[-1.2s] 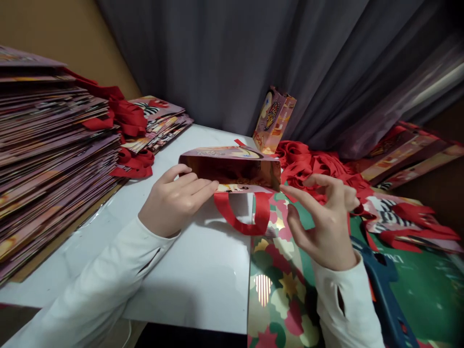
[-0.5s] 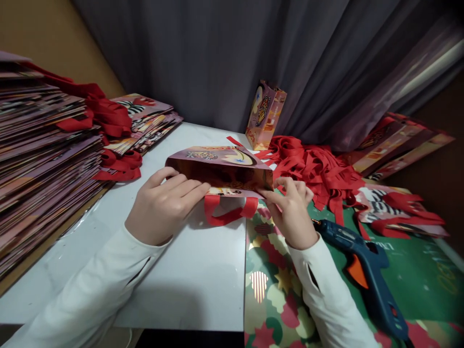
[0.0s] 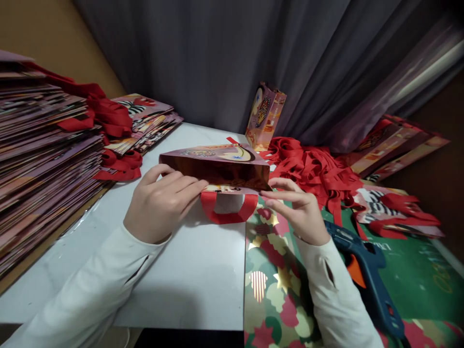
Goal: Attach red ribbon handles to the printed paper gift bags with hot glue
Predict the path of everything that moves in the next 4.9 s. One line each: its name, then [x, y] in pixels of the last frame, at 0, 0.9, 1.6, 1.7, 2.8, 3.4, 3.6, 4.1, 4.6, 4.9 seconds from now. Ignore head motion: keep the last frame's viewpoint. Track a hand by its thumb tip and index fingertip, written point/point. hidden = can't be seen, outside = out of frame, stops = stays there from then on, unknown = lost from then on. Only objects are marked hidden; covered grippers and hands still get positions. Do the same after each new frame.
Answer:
printed paper gift bag: [216, 167] [210, 161] [216, 164] [221, 170] [227, 174] [226, 171] [227, 169] [225, 168] [230, 168] [233, 167]
left hand: [204, 189]/[208, 185] [197, 184]/[205, 181] [201, 187]/[215, 182] [203, 195]/[222, 191] [205, 196]/[215, 197] [195, 196]/[212, 196] [197, 192]/[211, 190] [194, 188]/[206, 189] [201, 192]/[218, 190] [214, 205]/[226, 193]
right hand: [267, 200]/[264, 196] [293, 185]/[282, 170] [277, 194]/[265, 185] [262, 198]/[246, 180] [258, 198]/[249, 195] [268, 195]/[254, 192] [268, 194]/[255, 191] [265, 196]/[253, 190] [260, 196]/[248, 190] [253, 199]/[241, 187]

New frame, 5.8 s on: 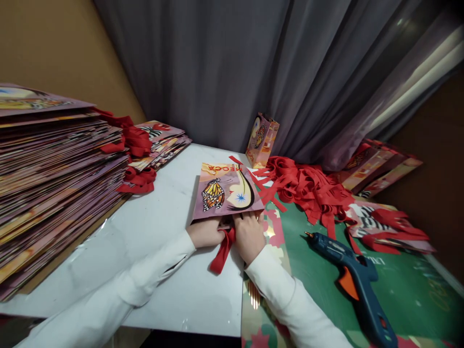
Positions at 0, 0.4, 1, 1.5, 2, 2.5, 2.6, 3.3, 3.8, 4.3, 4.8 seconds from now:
printed paper gift bag: [227, 191] [226, 194] [225, 185] [227, 185] [222, 188] [227, 185] [229, 183] [226, 163] [214, 185] [215, 183] [215, 177]
red ribbon strip: hidden hidden hidden hidden hidden hidden hidden hidden hidden [267, 201] [255, 218]
left hand: [220, 228]/[234, 218] [226, 224]/[239, 205] [220, 213]/[227, 208] [210, 209]/[217, 207] [218, 214]/[220, 213] [203, 206]/[215, 206] [200, 204]/[213, 204] [222, 205]/[234, 188] [216, 172]/[213, 173] [214, 224]/[219, 228] [209, 209]/[210, 206]
right hand: [237, 220]/[231, 209] [235, 219]/[233, 206] [241, 211]/[236, 207] [247, 209]/[240, 206] [239, 214]/[235, 213] [256, 207]/[248, 206] [257, 206]/[249, 204] [240, 191]/[228, 189] [239, 211]/[229, 217] [263, 202]/[261, 202] [212, 215]/[221, 218]

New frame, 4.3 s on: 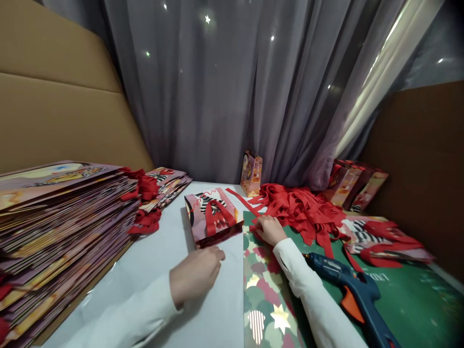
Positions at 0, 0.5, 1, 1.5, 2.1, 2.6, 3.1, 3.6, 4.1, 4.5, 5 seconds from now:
printed paper gift bag: [213, 216] [213, 210] [208, 209] [209, 211] [211, 210] [211, 209] [212, 207] [213, 207] [215, 207] stops
red ribbon strip: [262, 227] [251, 244] [250, 244] [248, 245] [250, 246] [250, 252] [250, 252] [251, 248] stops
left hand: [213, 254]/[219, 258] [210, 241]/[211, 239] [209, 233]/[208, 235] [209, 238]/[208, 238] [210, 241]/[209, 239] [210, 239]/[214, 236] [214, 235]/[217, 228] [215, 236]/[218, 229] [216, 237]/[218, 233] [217, 238]/[218, 240] [220, 233]/[225, 224]
right hand: [259, 229]/[257, 229] [211, 245]/[220, 248] [206, 243]/[211, 248] [209, 239]/[213, 244] [212, 240]/[216, 241] [218, 240]/[220, 241] [216, 237]/[221, 239] [217, 239]/[223, 238] [215, 238]/[222, 239] [216, 238]/[220, 241] [221, 240]/[220, 249]

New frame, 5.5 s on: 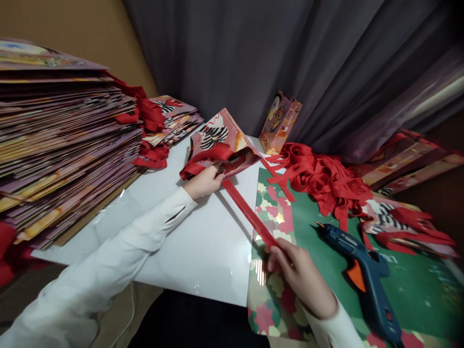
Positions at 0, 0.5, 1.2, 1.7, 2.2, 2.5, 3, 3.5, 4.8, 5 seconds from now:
printed paper gift bag: [220, 147] [223, 153] [228, 163] [230, 164] [230, 162] [230, 161] [233, 162] stops
red ribbon strip: [252, 217] [311, 228] [245, 232] [244, 235] [245, 236] [245, 236] [244, 238] [243, 240] [240, 242] [238, 243]
left hand: [225, 174]/[230, 164] [227, 181]/[230, 179] [238, 195]/[240, 189] [246, 193]/[246, 191] unknown

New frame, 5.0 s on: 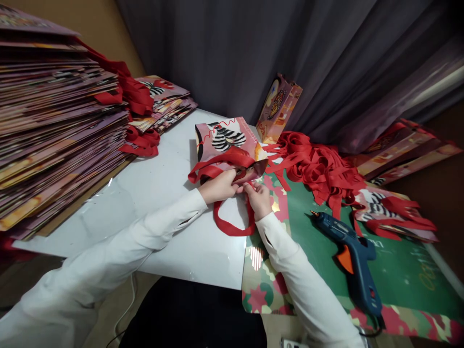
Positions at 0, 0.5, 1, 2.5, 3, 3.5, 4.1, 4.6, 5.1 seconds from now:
red ribbon strip: [233, 231] [233, 231] [232, 231] [240, 233] [240, 233] [239, 220] [232, 226] [238, 230] [242, 234]
left hand: [238, 185]/[244, 179] [242, 182]/[246, 175] [241, 181]/[244, 180] [222, 203]/[234, 201] [218, 203]/[236, 199] [216, 200]/[239, 192] stops
right hand: [244, 182]/[243, 189] [244, 181]/[247, 186] [241, 181]/[243, 185] [254, 174]/[251, 157] [237, 146]/[241, 146] [225, 233]/[217, 220] [222, 231]/[225, 221] [248, 219]/[248, 203] [345, 255]/[353, 257]

